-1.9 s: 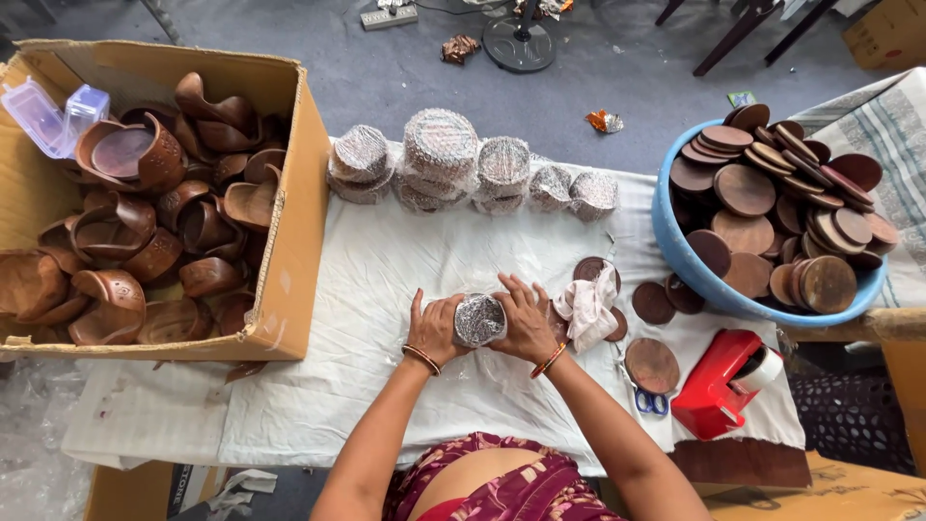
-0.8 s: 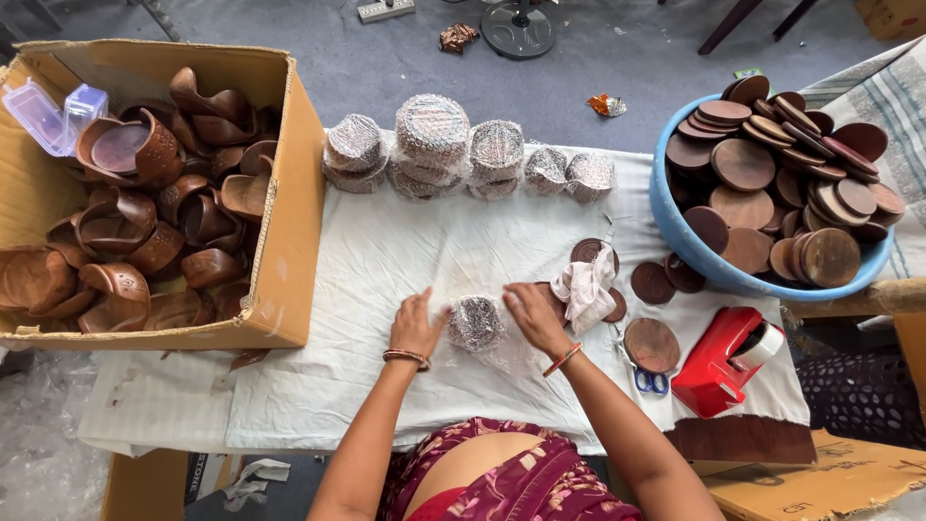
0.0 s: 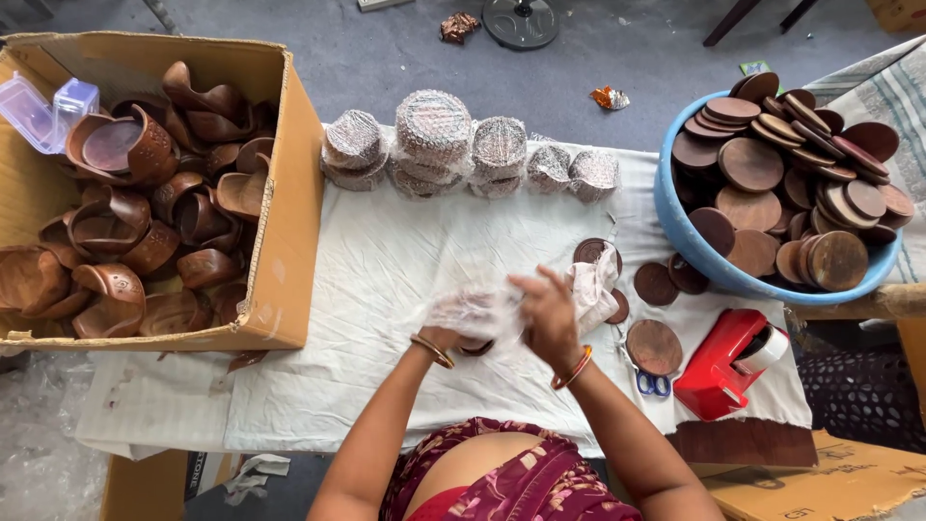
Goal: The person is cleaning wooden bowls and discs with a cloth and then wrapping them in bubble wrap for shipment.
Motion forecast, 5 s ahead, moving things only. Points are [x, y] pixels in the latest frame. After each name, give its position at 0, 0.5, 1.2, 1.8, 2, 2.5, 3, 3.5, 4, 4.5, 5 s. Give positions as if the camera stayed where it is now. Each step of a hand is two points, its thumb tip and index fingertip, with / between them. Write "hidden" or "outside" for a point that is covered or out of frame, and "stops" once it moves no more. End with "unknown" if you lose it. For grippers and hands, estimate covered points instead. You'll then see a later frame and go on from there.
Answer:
clear bubble wrap sheet: [472, 313] [456, 329] [464, 325] [466, 325] [469, 326] [471, 331] [478, 327] [478, 333] [479, 337] [477, 323] [479, 317]
left hand: [479, 327]/[480, 300] [401, 282]/[425, 287] [412, 317]/[381, 292] [456, 375]/[444, 303] [489, 386]/[482, 305] [477, 377]/[455, 292] [482, 373]/[459, 305] [473, 326]/[466, 343] [475, 340]/[445, 306] [465, 335]/[451, 316] [486, 333]/[481, 286]
right hand: [519, 302]/[523, 308] [480, 407]/[481, 385] [518, 320]/[518, 302] [477, 364]/[481, 299] [476, 365]/[475, 308] [480, 369]/[480, 299] [489, 365]/[491, 304] [481, 330]/[507, 323] [487, 306]/[517, 303] [492, 325]/[492, 308] [482, 316]/[493, 298]

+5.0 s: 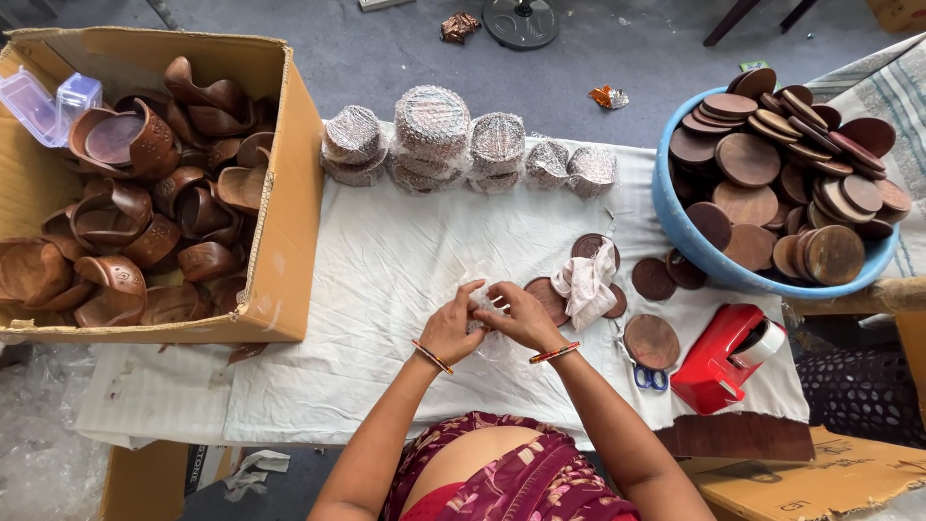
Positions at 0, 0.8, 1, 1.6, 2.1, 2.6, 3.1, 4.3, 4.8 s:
clear bubble wrap sheet: [477, 311] [473, 308] [476, 311] [472, 316] [490, 327] [494, 320] [496, 321] [483, 317] [484, 315]
left hand: [484, 327]/[480, 280] [470, 334]/[458, 314] [472, 321]/[467, 326] [457, 325]/[463, 317] [488, 306]/[502, 291] [495, 298]/[500, 293] [495, 298]/[502, 290] [497, 299]/[488, 294] [493, 298]/[488, 291]
right hand: [480, 310]/[491, 293] [488, 314]/[498, 298] [488, 329]/[484, 313] [486, 335]/[478, 323] [501, 348]/[481, 329] [504, 338]/[508, 318] [506, 301]/[514, 287] [492, 309]/[495, 300] [495, 308]/[500, 294]

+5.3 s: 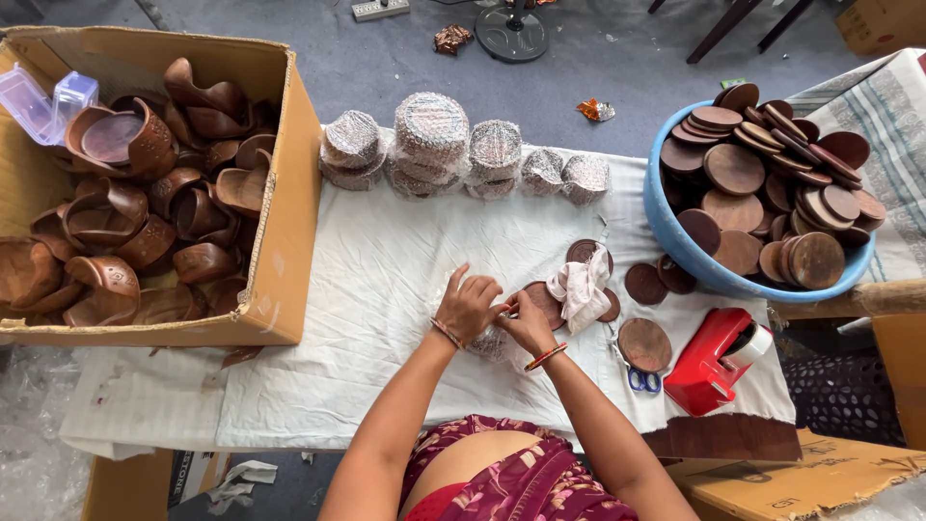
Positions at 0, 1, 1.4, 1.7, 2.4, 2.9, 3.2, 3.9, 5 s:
clear bubble wrap sheet: [485, 331] [482, 312] [482, 319] [481, 314] [472, 322] [469, 310] [474, 310] [471, 313] [469, 322]
left hand: [507, 305]/[498, 289] [492, 326]/[492, 314] [492, 322]/[487, 315] [495, 325]/[489, 315] [488, 324]/[487, 317] [472, 320]/[494, 298] [484, 322]/[479, 312] [469, 331]/[479, 323] [468, 319]/[485, 292]
right hand: [492, 318]/[510, 304] [534, 378]/[541, 371] [500, 364]/[516, 342] [533, 363]/[531, 357] [492, 356]/[484, 340] [488, 332]/[485, 324] [497, 323]/[502, 318] [491, 355]/[476, 335] [488, 341]/[476, 322]

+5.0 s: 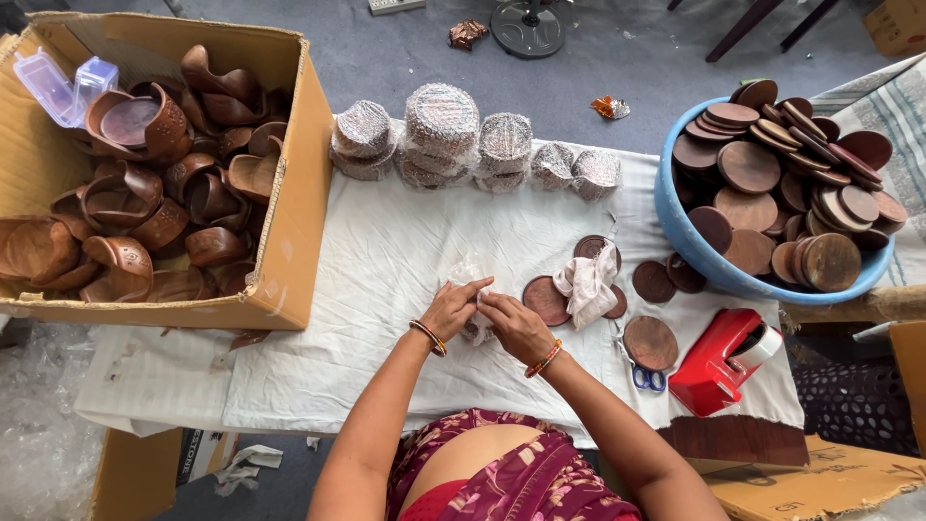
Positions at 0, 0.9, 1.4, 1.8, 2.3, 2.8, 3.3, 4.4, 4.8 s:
clear bubble wrap sheet: [475, 307] [481, 282] [477, 297] [485, 299] stops
left hand: [474, 303]/[492, 278] [481, 296]/[470, 248] [481, 301]/[424, 270] [488, 309]/[453, 254] [487, 310]/[478, 284] [482, 303]/[481, 292] [477, 327]/[470, 317] [484, 312]/[484, 287] [489, 307]/[485, 293]
right hand: [493, 326]/[481, 306] [486, 320]/[475, 259] [493, 298]/[498, 269] [488, 302]/[492, 291] [493, 271]/[498, 263] [487, 313]/[496, 272] [492, 303]/[496, 286] [499, 304]/[496, 295] [493, 297]/[488, 276]

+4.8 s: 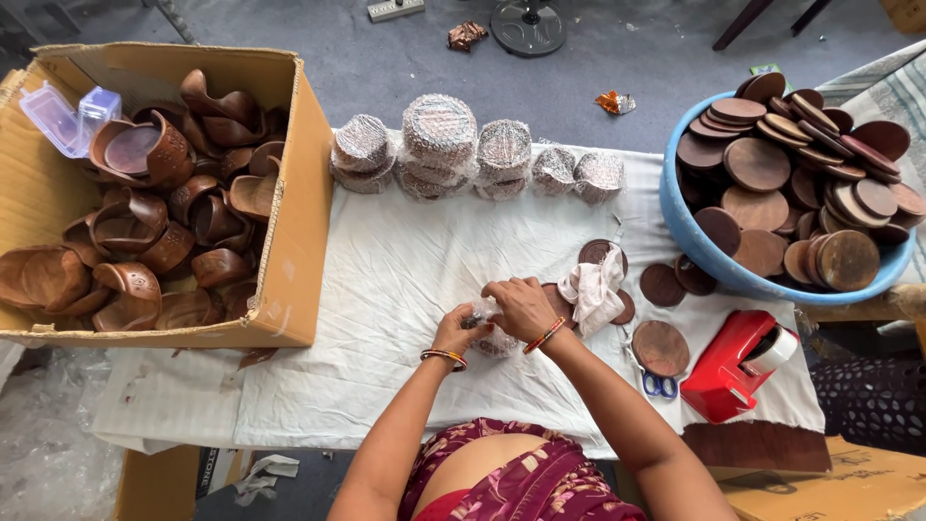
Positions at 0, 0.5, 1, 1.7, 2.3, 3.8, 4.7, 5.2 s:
small round wooden coaster set: [495, 331] [499, 331] [497, 337] [499, 337] [495, 331] [500, 330] [498, 326] [480, 296]
clear bubble wrap sheet: [492, 326] [500, 322] [496, 331] [499, 333] [495, 328] [502, 326] [499, 322] [481, 293]
left hand: [493, 328]/[488, 312] [491, 326]/[486, 313] [493, 330]/[489, 316] [485, 329]/[501, 310] [484, 329]/[497, 309] [485, 325]/[497, 320] [493, 350]/[505, 340] [476, 310]/[482, 306]
right hand: [496, 319]/[490, 297] [510, 316]/[514, 294] [497, 331]/[493, 310] [508, 356]/[495, 337] [501, 336]/[498, 321] [513, 361]/[500, 341] [751, 368]/[792, 373] [762, 381]/[745, 387]

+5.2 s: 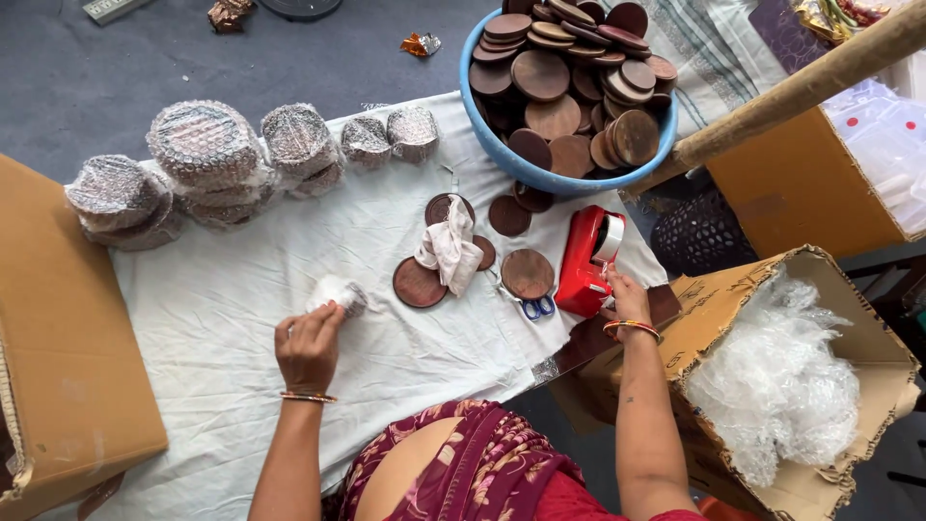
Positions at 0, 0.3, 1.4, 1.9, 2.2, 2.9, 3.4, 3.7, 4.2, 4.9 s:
small round wooden coaster set: [336, 301] [339, 314] [338, 314] [338, 314] [338, 314] [346, 311] [340, 319] stops
clear bubble wrap sheet: [336, 298] [339, 311] [338, 311] [338, 311] [337, 311] [345, 308] [339, 314] stops
strip of clear tape: hidden hidden [596, 283] [593, 282] [596, 284] [583, 309] [369, 334] [357, 325] stops
left hand: [338, 317]/[342, 311] [344, 335]/[350, 326] [351, 341]/[363, 324] [349, 340]/[363, 324] [351, 342]/[363, 325] [358, 340]/[370, 323] [349, 344]/[357, 321] [344, 346]/[330, 309] [349, 345]/[325, 301] [357, 327]/[336, 290]
right hand: [613, 265]/[604, 275] [603, 274]/[601, 280] [605, 301]/[603, 293] [600, 295]/[596, 291] [593, 295]/[594, 314] [571, 304]/[572, 316] [382, 328]/[380, 333] [363, 319]/[370, 330] [365, 321]/[375, 334] [361, 329]/[379, 342]

